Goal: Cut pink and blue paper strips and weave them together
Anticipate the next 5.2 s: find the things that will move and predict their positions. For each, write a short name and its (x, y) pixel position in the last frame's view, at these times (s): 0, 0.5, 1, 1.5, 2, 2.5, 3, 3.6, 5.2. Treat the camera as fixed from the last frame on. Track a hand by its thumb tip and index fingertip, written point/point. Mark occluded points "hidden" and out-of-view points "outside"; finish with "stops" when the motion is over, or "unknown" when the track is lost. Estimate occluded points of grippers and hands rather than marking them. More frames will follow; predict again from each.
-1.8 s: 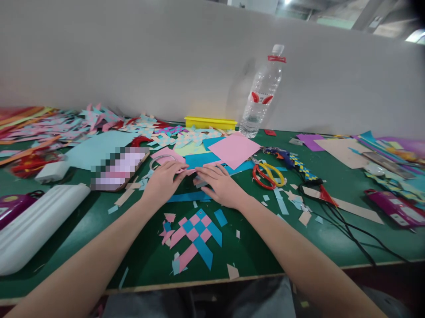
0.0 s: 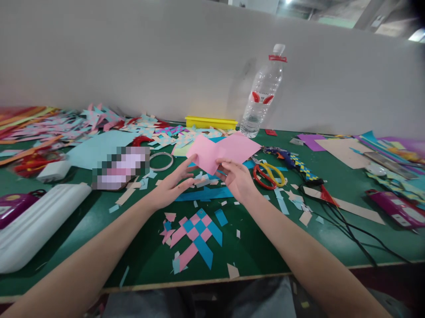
wide pink paper strip: (207, 154) (198, 150) (207, 161) (223, 136) (222, 142) (224, 141) (237, 126) (251, 121) (234, 165)
left hand: (193, 178)/(196, 154) (188, 169)/(194, 157) (185, 164)/(179, 143) (179, 163)/(176, 145) (197, 197)/(199, 193) (194, 186)/(195, 187) (195, 189)/(195, 190) (195, 188)/(197, 188) (200, 198)/(204, 195)
right hand: (223, 164)/(221, 162) (221, 166)/(215, 162) (218, 168)/(217, 164) (236, 155)/(239, 151) (236, 157)/(239, 154) (237, 155)/(240, 153) (247, 149)/(249, 146) (252, 147)/(254, 145) (244, 148)/(240, 147)

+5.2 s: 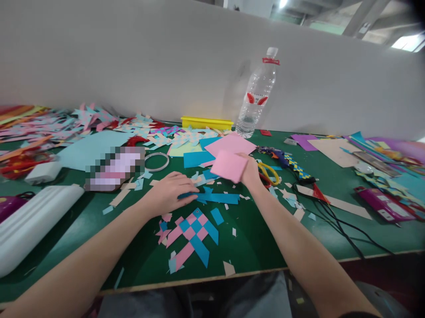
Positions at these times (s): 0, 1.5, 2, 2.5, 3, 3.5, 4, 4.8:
wide pink paper strip: (230, 165) (174, 171) (177, 173) (176, 173) (163, 161) (163, 162) (161, 162) (159, 160)
narrow pink paper strip: (207, 163) (207, 163) (207, 163) (207, 163) (207, 163) (213, 163) (217, 148) (244, 140)
left hand: (196, 197)/(200, 194) (167, 160)/(176, 157) (167, 157)/(182, 162) (185, 173)/(186, 166) (171, 161)/(174, 159) (172, 161)/(175, 160) (171, 161)/(174, 158) (169, 158)/(171, 157)
right hand: (239, 148)/(236, 147) (195, 192)/(191, 173) (196, 202)/(184, 187) (189, 219)/(181, 192) (211, 170)/(212, 168) (206, 173)/(208, 166) (226, 153)/(219, 141) (245, 150)/(254, 129)

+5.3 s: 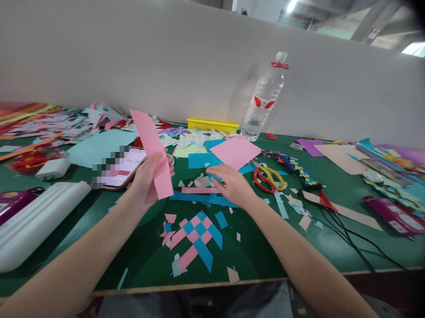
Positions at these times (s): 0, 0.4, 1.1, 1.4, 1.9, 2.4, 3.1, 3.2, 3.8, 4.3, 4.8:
narrow pink paper strip: (203, 190) (215, 190) stops
single blue paper strip: (244, 170) (244, 170) (240, 154) (247, 152) (253, 150) hidden hidden hidden (227, 175) (223, 177) (224, 177)
left hand: (166, 155)/(167, 152) (171, 158)/(172, 154) stops
right hand: (213, 179)/(205, 173) (224, 177)/(220, 172) (242, 156)/(245, 155) (247, 154)/(250, 154) (255, 149)/(258, 149) (229, 172)/(222, 174) (251, 168)/(248, 174) (249, 168)/(246, 174) (233, 176)/(228, 173) stops

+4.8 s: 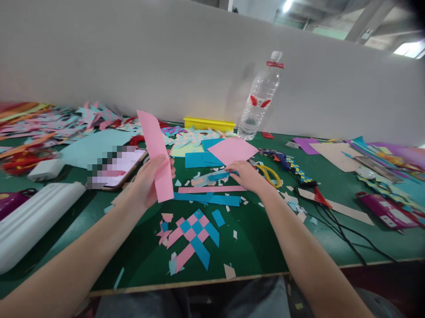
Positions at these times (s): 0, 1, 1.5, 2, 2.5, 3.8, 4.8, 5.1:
wide pink paper strip: (158, 155) (157, 154) (157, 154) (154, 153) (152, 151) (217, 170) stops
single blue paper strip: (221, 176) (236, 177) (243, 165) (218, 184) (204, 202) stops
left hand: (170, 158)/(171, 153) (169, 157)/(170, 153) (169, 158)/(170, 153) (167, 156)/(167, 152) (166, 157)/(167, 155) (194, 186)/(194, 161) (191, 178)/(190, 179) (192, 180)/(191, 179)
right hand: (232, 173)/(224, 172) (233, 173)/(228, 175) (242, 150)/(240, 151) (212, 176)/(207, 172) (198, 197)/(197, 195) (206, 176)/(207, 168) (208, 174)/(208, 171) (207, 174)/(208, 172)

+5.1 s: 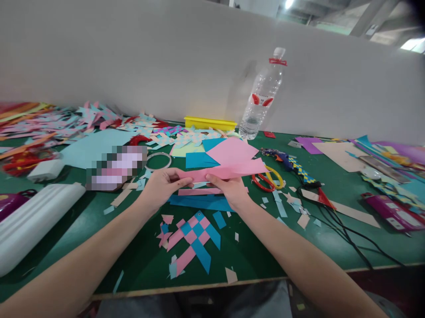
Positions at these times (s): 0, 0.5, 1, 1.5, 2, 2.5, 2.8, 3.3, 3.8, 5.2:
wide pink paper strip: (221, 171) (223, 172) (227, 172) (227, 146) (225, 153) (223, 154) (224, 154) (223, 153) (223, 154) (220, 153)
left hand: (192, 181)/(191, 180) (193, 178)/(191, 182) (195, 173)/(193, 177) (201, 146)/(200, 152) (204, 157)/(203, 161) stops
right hand: (208, 175)/(209, 172) (211, 174)/(211, 173) (210, 170)/(210, 178) (215, 147)/(215, 158) (213, 154)/(216, 167) (211, 155)/(211, 165) (211, 154)/(212, 163) (211, 155)/(212, 162) stops

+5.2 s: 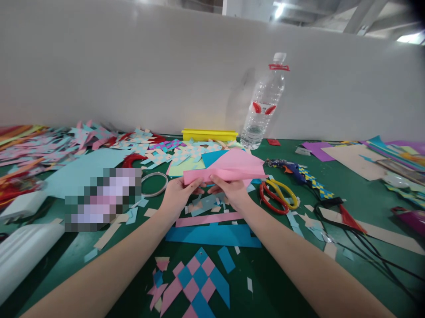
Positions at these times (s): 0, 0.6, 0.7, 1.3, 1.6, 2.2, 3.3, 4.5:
wide pink paper strip: (222, 172) (219, 170) (218, 170) (215, 170) (215, 169) (212, 169) (208, 167) (195, 170)
left hand: (204, 178)/(203, 181) (200, 175)/(198, 180) (198, 175)/(196, 179) (202, 179)/(198, 177) (201, 177)/(198, 177) (199, 174)/(197, 176) (196, 172)/(194, 174) (183, 169)/(187, 175)
right hand: (211, 175)/(210, 181) (214, 173)/(213, 177) (215, 172)/(213, 176) (216, 172)/(214, 177) (215, 171)/(215, 175) (218, 168)/(217, 173) (225, 165)/(225, 169) (221, 171)/(220, 175)

